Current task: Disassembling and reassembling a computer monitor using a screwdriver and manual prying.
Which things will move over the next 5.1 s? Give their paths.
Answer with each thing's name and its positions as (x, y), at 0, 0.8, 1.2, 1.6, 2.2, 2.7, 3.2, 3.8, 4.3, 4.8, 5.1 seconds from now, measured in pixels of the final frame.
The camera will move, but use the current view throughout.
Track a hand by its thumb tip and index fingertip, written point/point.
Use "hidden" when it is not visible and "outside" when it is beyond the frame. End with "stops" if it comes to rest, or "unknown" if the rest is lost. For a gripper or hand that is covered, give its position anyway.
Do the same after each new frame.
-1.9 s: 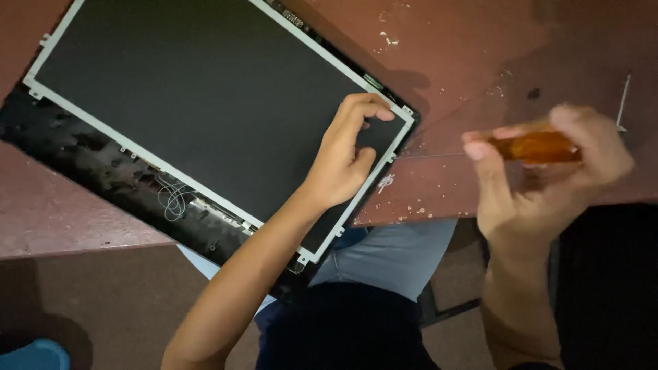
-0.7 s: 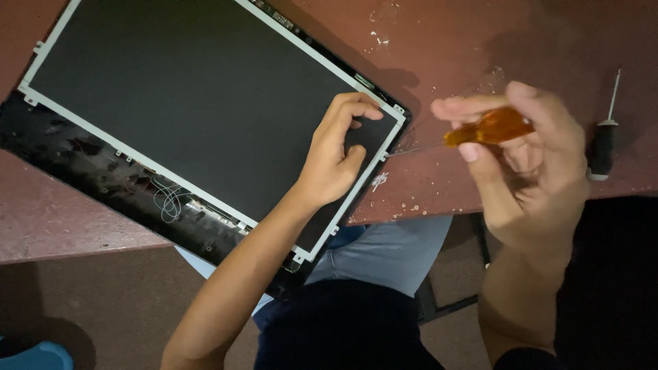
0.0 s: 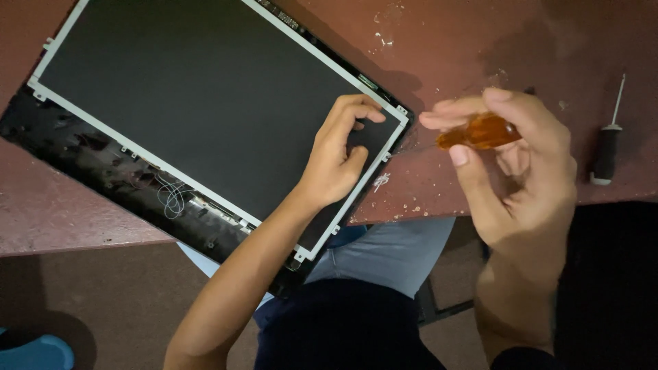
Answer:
orange-handled screwdriver: (465, 136) (452, 138) (461, 134) (455, 140) (471, 131) (583, 120) (592, 138) (595, 145) stops
monitor panel in black casing: (206, 117) (206, 117) (206, 117) (206, 117) (199, 122) (175, 133) (194, 114) (202, 131) stops
left hand: (347, 153)/(381, 122) (345, 153)/(380, 124) (348, 154)/(384, 126) (349, 154)/(382, 128) (360, 155)/(386, 132) (372, 185)/(355, 132) (401, 209)/(387, 171) (514, 88)/(529, 81) (515, 91)/(533, 83) (505, 88)/(528, 84) (510, 86)/(528, 81)
right hand: (456, 143)/(489, 98) (426, 144)/(468, 99) (442, 138)/(486, 97) (453, 148)/(465, 111) (435, 129)/(495, 103) (645, 117)/outside (620, 164)/(609, 170) (628, 170)/(613, 179) stops

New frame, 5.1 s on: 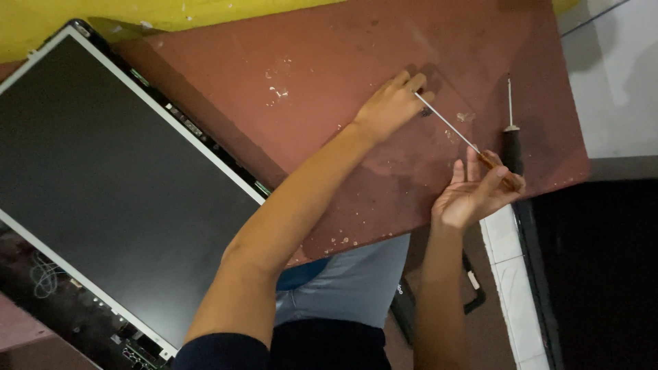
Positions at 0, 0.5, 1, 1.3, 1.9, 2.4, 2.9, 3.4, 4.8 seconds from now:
orange-handled screwdriver: (475, 149) (477, 147) (476, 146) (478, 144) (448, 163) (360, 237) (351, 244) (347, 240) (350, 118)
monitor panel in black casing: (101, 208) (101, 208) (101, 208) (101, 208) (101, 208) (101, 208) (101, 208) (101, 208) (82, 236)
small black screw: hidden hidden hidden hidden hidden (219, 312) (212, 316) (218, 314) (276, 206)
left hand: (411, 104)/(424, 98) (420, 100)/(418, 105) (422, 107)/(418, 104) (403, 97)/(397, 97) (209, 274)/(189, 280) (216, 313)/(194, 319) (215, 316)/(189, 325) (233, 312)/(202, 318) (297, 264)/(251, 218)
right hand: (503, 167)/(504, 175) (510, 168)/(515, 172) (510, 167)/(516, 172) (512, 166)/(516, 172) (482, 175)/(493, 182) (388, 237)/(415, 202) (379, 242)/(403, 211) (375, 229)/(385, 214) (366, 101)/(395, 28)

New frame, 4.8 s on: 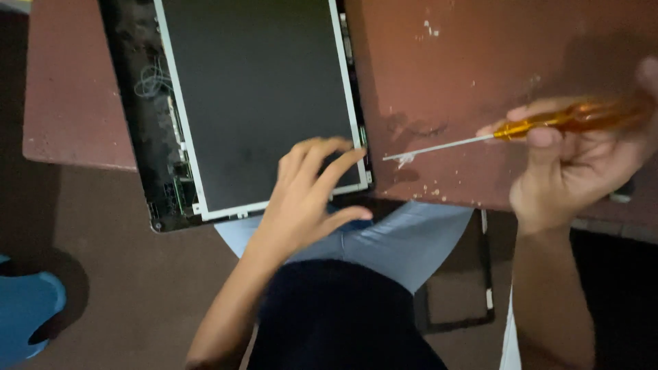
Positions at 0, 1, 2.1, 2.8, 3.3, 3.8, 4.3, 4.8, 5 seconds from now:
orange-handled screwdriver: (519, 128) (447, 137) (433, 163) (429, 165) (429, 164) (429, 164) (430, 164) (423, 167) (430, 167)
left hand: (374, 216)/(361, 152) (360, 174)/(379, 163) (375, 174)/(383, 179) (375, 175)/(380, 178) (374, 175)/(380, 178) (374, 174)/(377, 180) stops
right hand: (543, 124)/(653, 76) (427, 146)/(484, 97) (414, 178)/(450, 135) (407, 183)/(441, 140) (411, 182)/(444, 140) (408, 181)/(443, 135) (409, 182)/(443, 138) (417, 174)/(455, 130) (420, 177)/(453, 137)

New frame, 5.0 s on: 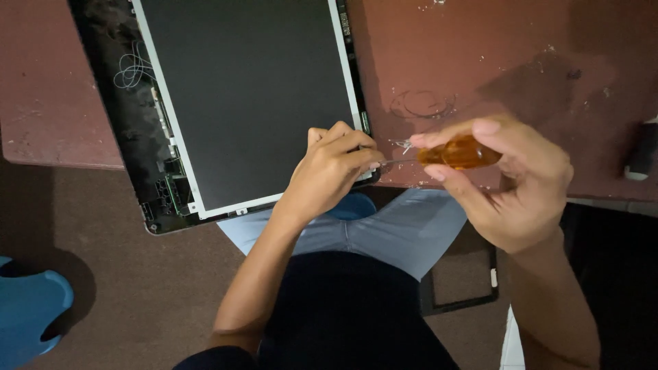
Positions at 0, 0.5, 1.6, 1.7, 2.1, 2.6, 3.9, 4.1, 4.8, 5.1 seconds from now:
orange-handled screwdriver: (444, 154) (437, 148) (422, 163) (425, 163) hidden hidden hidden hidden (431, 183) (432, 184)
left hand: (375, 156)/(380, 164) (383, 165)/(387, 163) (333, 156)/(330, 135) (364, 184)/(355, 148) (452, 163)/(475, 145) (464, 178)/(477, 186) (495, 181)/(483, 158) (460, 181)/(480, 186) (460, 183)/(491, 187) (420, 199)/(495, 209)
right hand: (432, 163)/(473, 121) (404, 165)/(452, 111) (377, 181)/(398, 134) (380, 182)/(402, 147) (400, 160)/(404, 146) (393, 176)/(430, 155) (404, 165)/(419, 155) (405, 174)/(405, 155) (411, 191)/(419, 186) (419, 184)/(427, 185)

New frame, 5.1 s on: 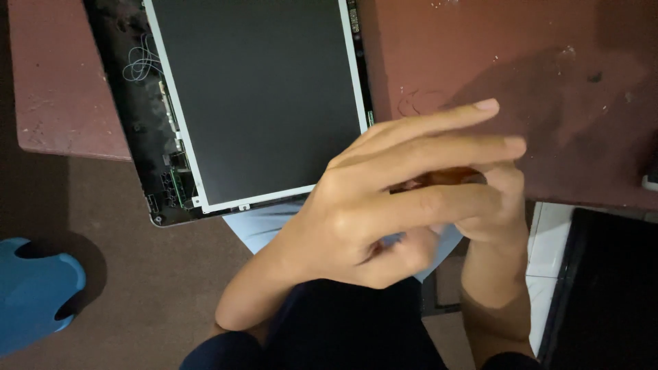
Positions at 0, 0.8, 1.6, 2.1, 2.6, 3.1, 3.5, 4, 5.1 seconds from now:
orange-handled screwdriver: (437, 179) hidden hidden hidden (426, 156) hidden hidden hidden hidden
left hand: (422, 192)/(499, 205) (454, 181)/(473, 182) (455, 180)/(501, 188) (455, 165)/(489, 172) (498, 185)/(497, 168) (448, 210)/(488, 221) (477, 214)/(496, 212) (479, 184)/(500, 188) (462, 205)/(491, 199)
right hand: (425, 179)/(433, 180) (442, 193)/(441, 187) (440, 198)/(438, 180) (413, 176)/(442, 190) (478, 151)/(484, 179) (419, 193)/(420, 186) (451, 213)/(436, 198) (429, 198)/(433, 185) (412, 210)/(431, 192)

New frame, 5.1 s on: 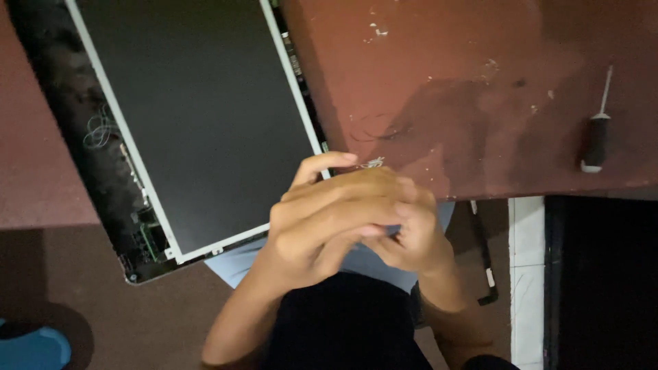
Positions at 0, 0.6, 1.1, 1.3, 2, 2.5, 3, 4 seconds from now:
orange-handled screwdriver: hidden (573, 149) (583, 147) (574, 148) (574, 147) (574, 146) (579, 149) (476, 220)
left hand: (373, 220)/(400, 211) (343, 181)/(332, 150) (455, 107)/(457, 95) (510, 67)/(517, 71) (512, 77)/(515, 78) (518, 70)/(514, 74) (450, 89)/(445, 90) (328, 226)/(306, 227)
right hand: (356, 228)/(369, 208) (580, 167)/(600, 175) (577, 164)/(591, 179) (571, 169)/(585, 177) (571, 169)/(585, 179) (569, 167)/(585, 178) (575, 167)/(591, 179) (508, 226)/(533, 207)

